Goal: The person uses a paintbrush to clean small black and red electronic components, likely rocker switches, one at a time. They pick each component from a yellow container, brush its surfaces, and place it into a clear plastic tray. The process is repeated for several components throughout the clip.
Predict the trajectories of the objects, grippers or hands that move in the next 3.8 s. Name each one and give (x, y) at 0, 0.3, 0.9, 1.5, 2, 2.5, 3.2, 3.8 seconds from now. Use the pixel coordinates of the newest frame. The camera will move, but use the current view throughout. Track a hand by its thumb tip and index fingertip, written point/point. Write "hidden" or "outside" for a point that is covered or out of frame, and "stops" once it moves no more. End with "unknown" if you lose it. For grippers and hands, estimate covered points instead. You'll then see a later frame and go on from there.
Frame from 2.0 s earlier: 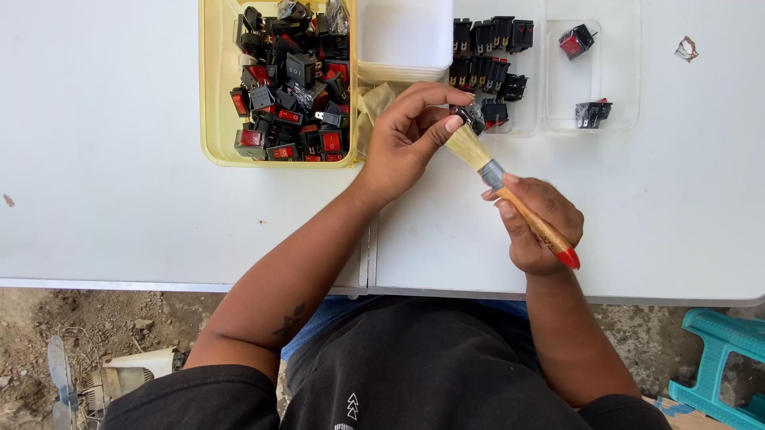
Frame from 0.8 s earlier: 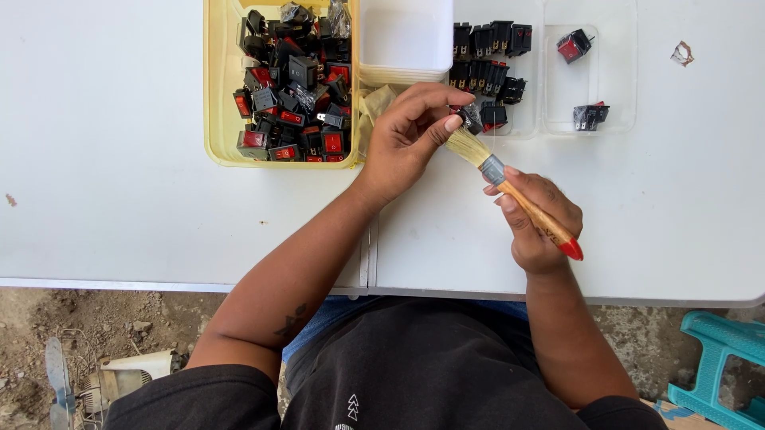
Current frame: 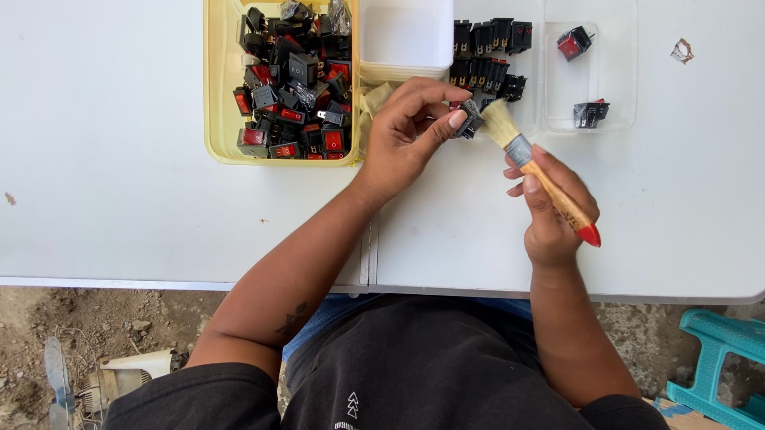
wooden paintbrush with red tip: (538, 173) (522, 182) (531, 195) (531, 196) (576, 170) (555, 177) (531, 198) (525, 204)
black and red rocker switch: (466, 117) (468, 113) (467, 119) (463, 124) (464, 122) (469, 126) (506, 153) (505, 153)
left hand: (460, 115)/(463, 97) (462, 118)/(468, 100) (460, 115)/(464, 103) (456, 113)/(462, 93) (454, 108)/(466, 92) (460, 113)/(469, 96) (493, 152)/(499, 125) (490, 152)/(495, 126)
right hand: (531, 177)/(535, 150) (519, 191)/(521, 166) (535, 209)/(536, 185) (533, 208)/(529, 181) (576, 179)/(585, 149) (528, 169)/(518, 165) (502, 172)/(525, 146) (501, 171)/(526, 148)

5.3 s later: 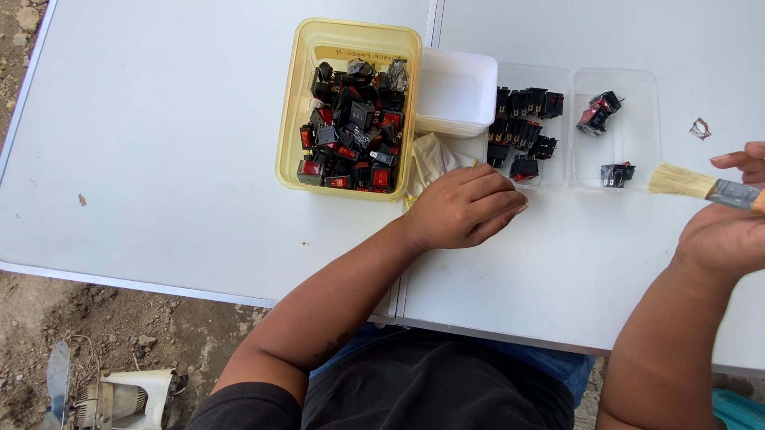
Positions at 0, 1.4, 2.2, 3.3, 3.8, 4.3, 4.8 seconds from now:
wooden paintbrush with red tip: (735, 195) (573, 298) (575, 297) (538, 286) (533, 285) (522, 299) (526, 292)
black and red rocker switch: (361, 69) (358, 77) (359, 78) (473, 229) (474, 234) stops
left hand: (519, 207)/(521, 198) (356, 93)/(337, 79) (359, 93)/(350, 60) (466, 243)/(475, 210) (464, 246)/(478, 217) (465, 247)/(481, 219) (469, 248)/(485, 220)
right hand: outside/(751, 156) (554, 283)/(551, 268) (554, 281)/(553, 268) (522, 288)/(528, 271) (520, 280)/(527, 266) (510, 293)/(514, 275) (510, 284)/(514, 272)

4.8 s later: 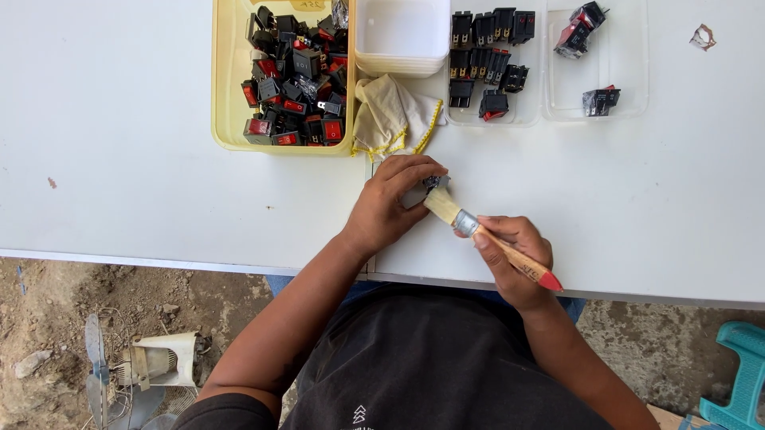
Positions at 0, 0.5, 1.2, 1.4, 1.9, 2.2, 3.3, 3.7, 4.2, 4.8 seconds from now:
wooden paintbrush with red tip: (491, 239) (508, 221) (500, 230) (498, 231) (509, 221) (509, 218) (534, 125) (506, 149) (501, 154) (501, 146)
black and red rocker switch: (435, 183) (433, 186) (433, 184) (432, 185) (433, 187) (434, 188) (440, 70) (443, 75) stops
left hand: (433, 197)/(444, 167) (433, 199)/(444, 169) (432, 201)/(444, 169) (432, 203)/(444, 170) (433, 199)/(445, 171) (432, 199)/(444, 171) (419, 66)/(423, 75) (427, 80)/(420, 89) (430, 82)/(439, 69) (435, 80)/(440, 70)
right hand: (475, 232)/(480, 219) (499, 213)/(495, 206) (490, 222)/(492, 215) (488, 222)/(489, 215) (500, 215)/(501, 206) (502, 211)/(503, 204) (530, 132)/(549, 112) (501, 151)/(518, 133) (496, 151)/(502, 134) (492, 151)/(500, 129)

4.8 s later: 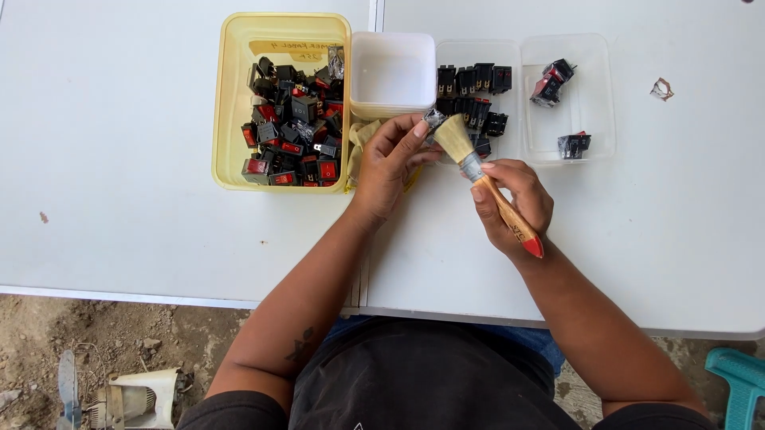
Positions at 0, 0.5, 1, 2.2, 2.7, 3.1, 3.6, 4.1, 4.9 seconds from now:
wooden paintbrush with red tip: (488, 185) (488, 192) (485, 202) (527, 179) (536, 164) (538, 178) (523, 187) (516, 186) (506, 197)
black and red rocker switch: (434, 123) (433, 124) (434, 129) (443, 136) (449, 148) (449, 143) (445, 141) (445, 148) (439, 144)
left hand: (425, 125)/(429, 115) (418, 122)/(425, 118) (420, 126)/(424, 125) (447, 150)/(436, 118) (455, 162)/(446, 131) (456, 160)/(446, 131) (448, 154)/(443, 126) (446, 159)/(447, 130) (439, 160)/(441, 110)
right hand: (480, 190)/(486, 170) (484, 191)/(486, 172) (477, 197)/(474, 184) (528, 172)/(525, 160) (546, 161)/(543, 150) (548, 168)/(543, 163) (526, 178)/(525, 170) (516, 179)/(514, 170) (501, 187)/(498, 181)

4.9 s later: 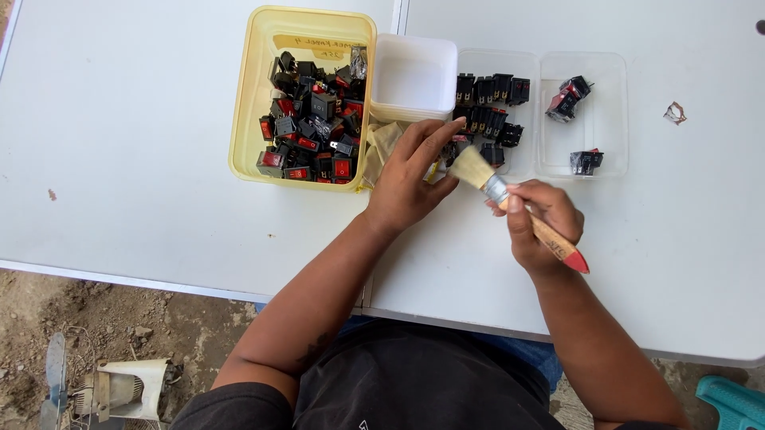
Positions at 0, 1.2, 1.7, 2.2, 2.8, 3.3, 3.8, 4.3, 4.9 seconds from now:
wooden paintbrush with red tip: (519, 208) (524, 201) (535, 198) (522, 206) (525, 201) (565, 190) (532, 228) (559, 186) (550, 202)
black and red rocker switch: (454, 152) (455, 156) (456, 155) (456, 150) (455, 133) (448, 136) (455, 154) (460, 159) (457, 153)
left hand: (453, 167)/(460, 118) (453, 165)/(463, 137) (453, 163)/(461, 137) (455, 158)/(468, 131) (454, 149)/(454, 108) (456, 156)/(447, 113) (464, 168)/(466, 132) (465, 171)/(474, 139) (463, 166)/(468, 131)
right hand: (515, 198)/(512, 192) (522, 189)/(512, 184) (540, 187)/(529, 180) (517, 194)/(510, 194) (525, 192)/(518, 184) (578, 181)/(565, 171) (526, 206)/(517, 211) (574, 185)/(558, 174) (553, 182)/(534, 182)

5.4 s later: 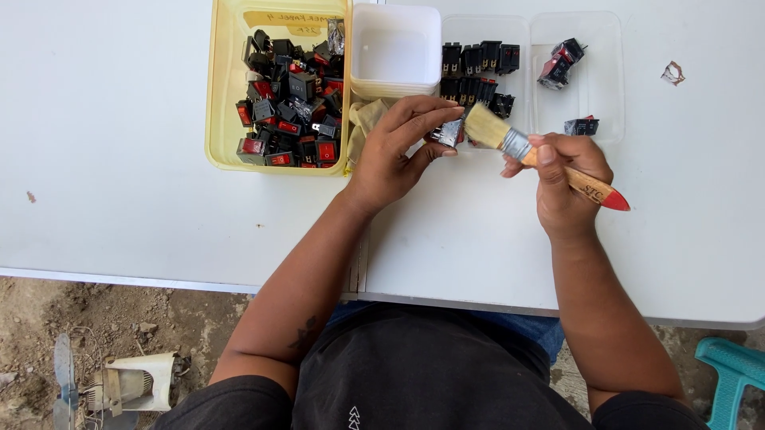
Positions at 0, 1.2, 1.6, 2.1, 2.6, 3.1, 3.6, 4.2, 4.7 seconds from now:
wooden paintbrush with red tip: (545, 160) (550, 165) (547, 161) (545, 181) (555, 155) (546, 169) (534, 177) (547, 160) (560, 145)
right hand: (545, 150)/(532, 143) (563, 147)/(541, 145) (557, 146)/(537, 146) (541, 158)/(521, 165) (571, 141)/(556, 139) (550, 153)/(533, 153) (527, 161)/(513, 162) (553, 144)/(538, 143) (577, 130)/(559, 130)

